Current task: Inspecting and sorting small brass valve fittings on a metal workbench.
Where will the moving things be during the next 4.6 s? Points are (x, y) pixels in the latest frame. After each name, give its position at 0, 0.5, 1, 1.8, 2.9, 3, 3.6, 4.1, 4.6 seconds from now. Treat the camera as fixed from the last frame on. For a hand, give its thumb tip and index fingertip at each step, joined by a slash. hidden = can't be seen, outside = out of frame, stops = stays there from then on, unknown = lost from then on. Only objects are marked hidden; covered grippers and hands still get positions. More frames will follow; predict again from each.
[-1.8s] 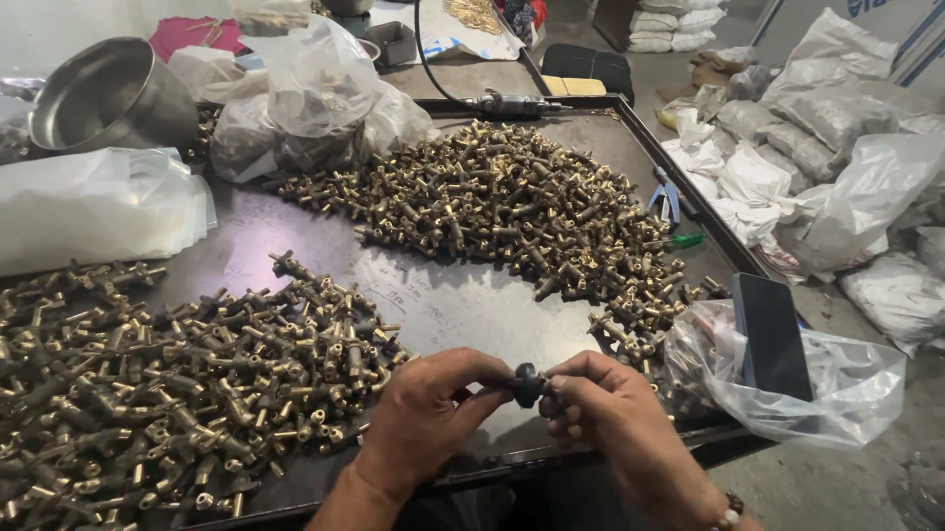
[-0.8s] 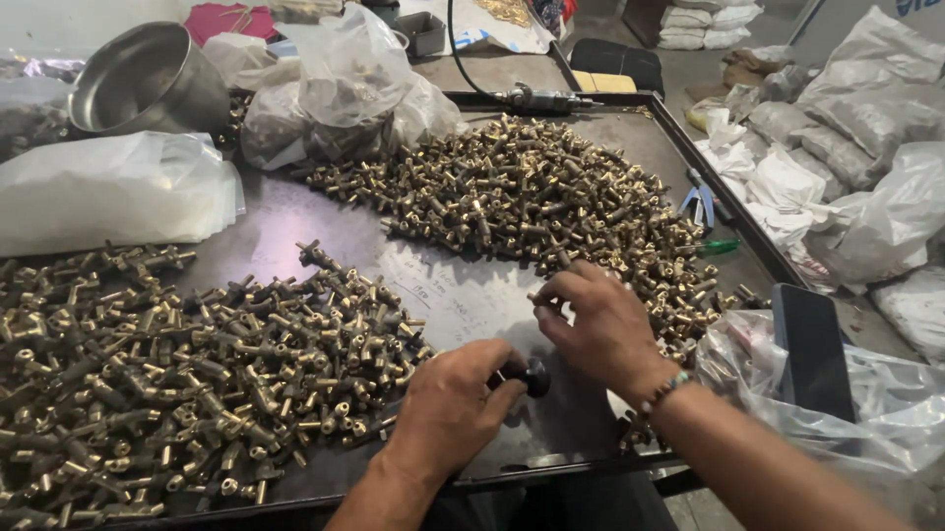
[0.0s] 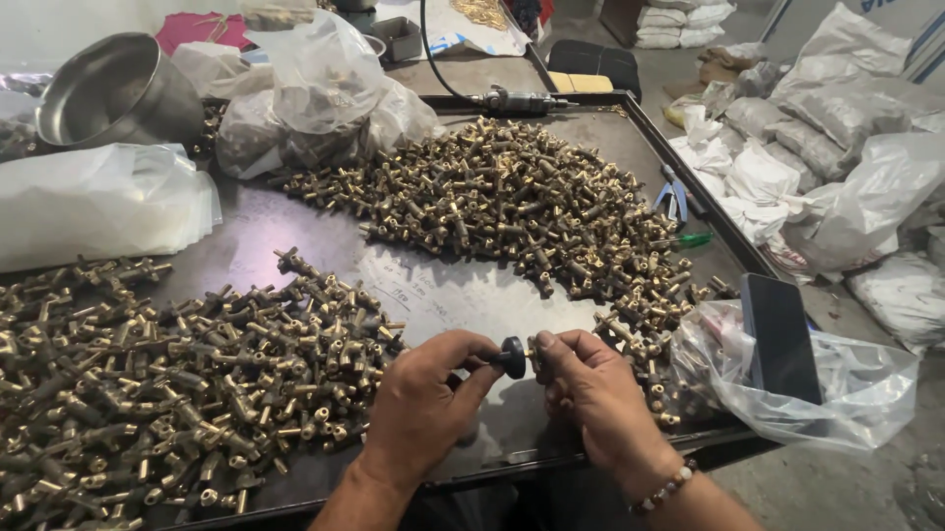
black round knob tool: (511, 357) (518, 367) (509, 352) (503, 346) (516, 401) (517, 401) (510, 355) (510, 368) (525, 368)
brass valve fitting: (540, 357) (544, 371) (536, 361) (509, 307) hidden hidden hidden hidden hidden
brass valve fitting: hidden hidden hidden hidden (569, 320) (574, 332) (541, 362) (539, 367) (549, 375)
left hand: (497, 369)/(495, 354) (504, 374)/(500, 357) (497, 372)/(495, 353) (491, 356)/(486, 345) (520, 407)/(516, 397) (515, 401)/(514, 390) (497, 365)/(487, 351) (491, 364)/(496, 355) (511, 382)/(507, 365)
right hand: (549, 340)/(544, 358) (541, 353)/(536, 362) (540, 357)/(530, 364) (526, 309)/(525, 303) (587, 326)/(573, 311) (585, 343)/(574, 329) (554, 355)/(535, 372) (540, 380)/(527, 362) (557, 356)/(554, 385)

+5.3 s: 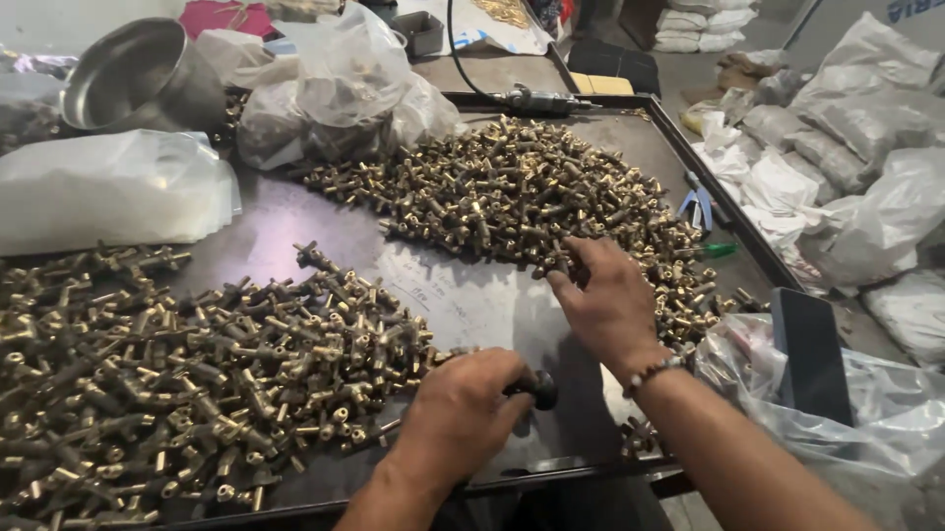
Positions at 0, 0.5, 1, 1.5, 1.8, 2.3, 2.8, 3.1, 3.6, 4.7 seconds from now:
black round knob tool: (542, 391) (517, 356) (530, 349) (535, 371) (533, 360) (543, 373) (534, 377) (552, 387) (541, 387) (544, 378)
brass valve fitting: hidden (565, 286) (557, 353) (563, 374) (559, 368) (566, 376) (559, 376) (573, 395) (568, 388) (568, 376)
left hand: (531, 401)/(517, 386) (507, 368)/(496, 359) (515, 362)/(508, 347) (521, 379)/(520, 364) (518, 373)/(514, 360) (530, 386)/(534, 365) (520, 382)/(522, 368) (534, 396)/(537, 375) (527, 394)/(530, 379) (528, 388)/(525, 366)
right hand: (551, 278)/(568, 243) (562, 305)/(577, 292) (568, 371)/(572, 348) (562, 391)/(561, 376) (566, 387)/(563, 368) (571, 390)/(563, 373) (565, 393)/(565, 364) (578, 387)/(564, 390) (576, 401)/(568, 385) (578, 384)/(571, 361)

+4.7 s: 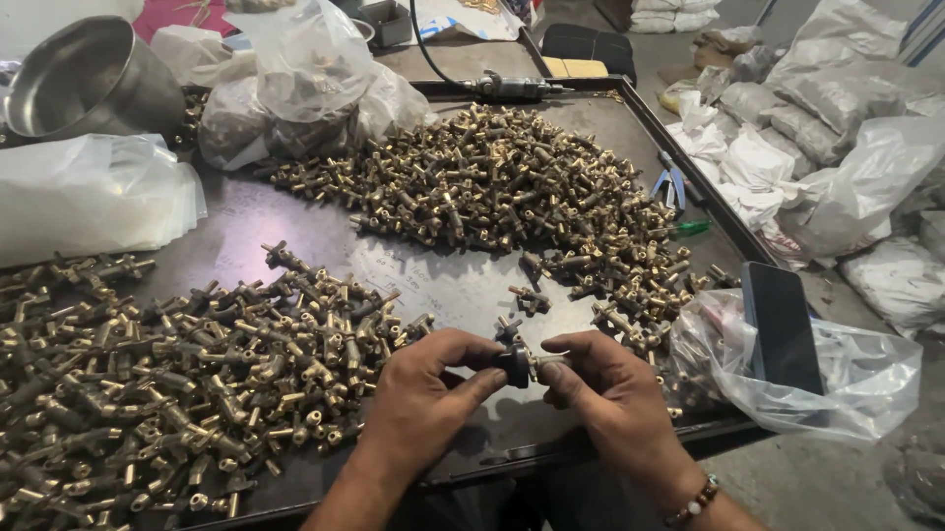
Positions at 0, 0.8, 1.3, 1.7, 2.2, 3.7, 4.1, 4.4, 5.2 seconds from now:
black round knob tool: (517, 367) (501, 341) (498, 351) (497, 338) (501, 344) (508, 370) (512, 377) (499, 335) (498, 376)
brass valve fitting: (543, 364) (579, 324) hidden hidden hidden hidden hidden hidden hidden
brass valve fitting: (508, 329) (508, 329) (508, 329) (518, 324) (532, 352) (431, 290) hidden hidden hidden
brass valve fitting: (529, 301) (529, 301) (529, 301) (529, 301) (529, 301) hidden (528, 295) (532, 323) (521, 374)
left hand: (501, 379)/(498, 357) (488, 354)/(480, 343) (487, 364)/(478, 351) (486, 352)/(474, 340) (487, 356)/(482, 342) (494, 378)/(490, 366) (498, 388)/(489, 374) (488, 348)/(482, 334) (482, 367)/(491, 362)
right hand: (553, 371)/(547, 349) (589, 326)/(578, 330) (526, 330)/(538, 309) (528, 337)/(541, 326) (553, 348)/(536, 350) (513, 305)/(517, 248) (533, 299)/(540, 292) (540, 335)/(545, 328) (532, 385)/(526, 367)

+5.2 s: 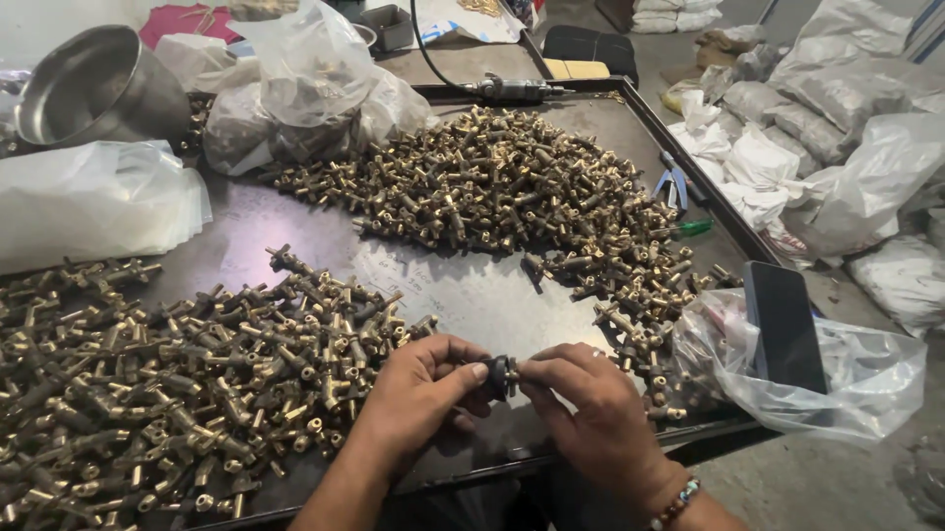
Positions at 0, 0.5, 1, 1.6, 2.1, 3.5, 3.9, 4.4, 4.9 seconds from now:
black round knob tool: (498, 378) (514, 366) (497, 353) (506, 377) (509, 378) (508, 361) (514, 371) (505, 372) (505, 348)
brass valve fitting: (520, 376) (537, 368) (537, 301) hidden hidden hidden hidden hidden hidden
brass valve fitting: (532, 271) (532, 271) (532, 271) (532, 271) (519, 294) (533, 366) (537, 374) (528, 370) (570, 337)
left hand: (481, 369)/(491, 365) (497, 376)/(498, 358) (480, 365)/(474, 353) (494, 389)/(483, 375) (497, 390)/(486, 377) (495, 371)/(489, 355) (499, 379)/(499, 359) (489, 376)/(496, 363) (488, 358)/(485, 347)
right hand: (530, 386)/(525, 369) (542, 372)/(532, 363) (566, 298)/(558, 295) (566, 263)/(573, 247) (522, 265)/(539, 267) (546, 377)/(537, 357) (542, 387)/(531, 369) (534, 387)/(530, 368) (577, 339)/(565, 338)

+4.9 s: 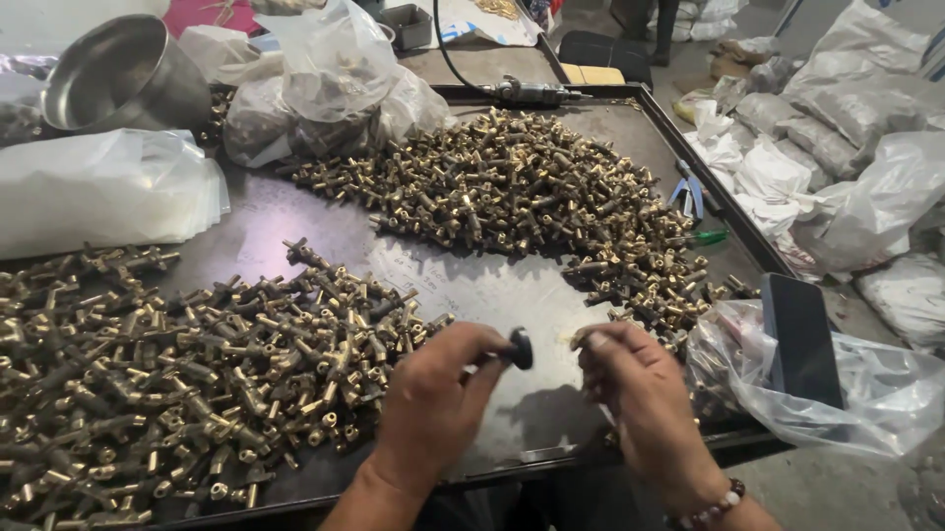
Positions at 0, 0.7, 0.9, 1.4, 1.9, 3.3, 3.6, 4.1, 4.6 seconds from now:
black round knob tool: (520, 350) (522, 380) (522, 379) (521, 357) (525, 375) (518, 385) (536, 376) (536, 360) (534, 376)
brass valve fitting: hidden (582, 270) (568, 287) (554, 355) (551, 381) (542, 382) (556, 386) (562, 365) (560, 376)
left hand: (502, 360)/(500, 348) (511, 391)/(500, 375) (511, 387)/(500, 372) (509, 368)/(504, 354) (513, 383)/(512, 363) (501, 380)/(508, 375) (516, 389)/(520, 368) (519, 369)/(523, 355) (514, 385)/(516, 370)
right hand: (589, 343)/(577, 341) (588, 267)/(587, 255) (567, 281)/(570, 277) (563, 369)/(554, 357) (558, 379)/(541, 375) (550, 397)/(543, 379) (568, 381)/(557, 374) (570, 368)/(562, 353) (574, 387)/(568, 372)

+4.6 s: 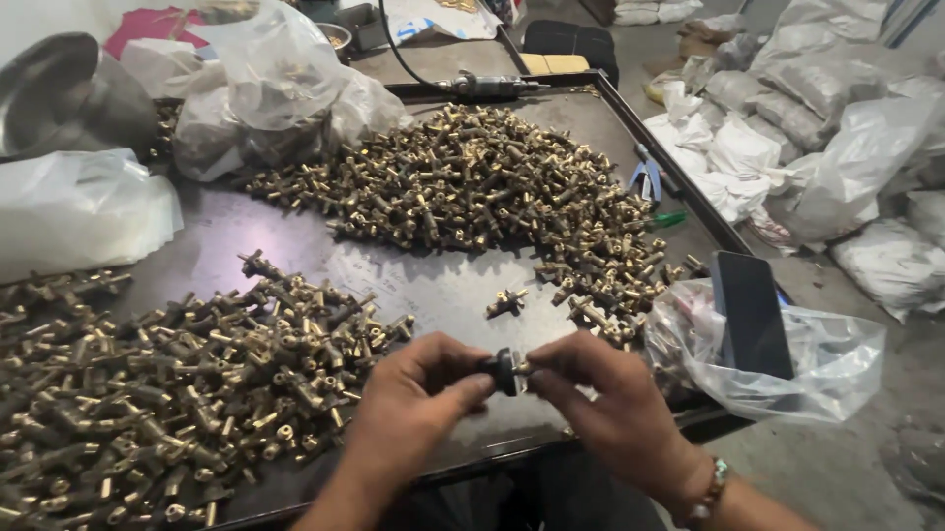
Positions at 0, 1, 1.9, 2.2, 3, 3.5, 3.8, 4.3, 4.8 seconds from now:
black round knob tool: (503, 372) (488, 365) (504, 377) (500, 390) (528, 403) (465, 384) (471, 393) (494, 394) (501, 379)
brass valve fitting: (506, 304) (509, 298) (528, 377) (526, 387) (550, 406) hidden hidden hidden hidden
brass valve fitting: hidden hidden hidden hidden hidden (582, 424) (559, 407) (529, 387) (536, 372)
left hand: (483, 383)/(486, 367) (476, 380)/(464, 365) (490, 391)/(487, 368) (480, 390)/(488, 384) (507, 421)/(507, 405) (450, 398)/(442, 381) (457, 406)/(449, 386) (475, 410)/(474, 394) (484, 393)/(482, 378)
right hand: (542, 380)/(535, 366) (505, 309)/(509, 298) (535, 389)/(523, 374) (538, 402)/(528, 382) (559, 387)/(549, 396) (561, 397)/(525, 369) (572, 417)/(560, 414) (550, 372)/(544, 365) (552, 371)/(542, 358)

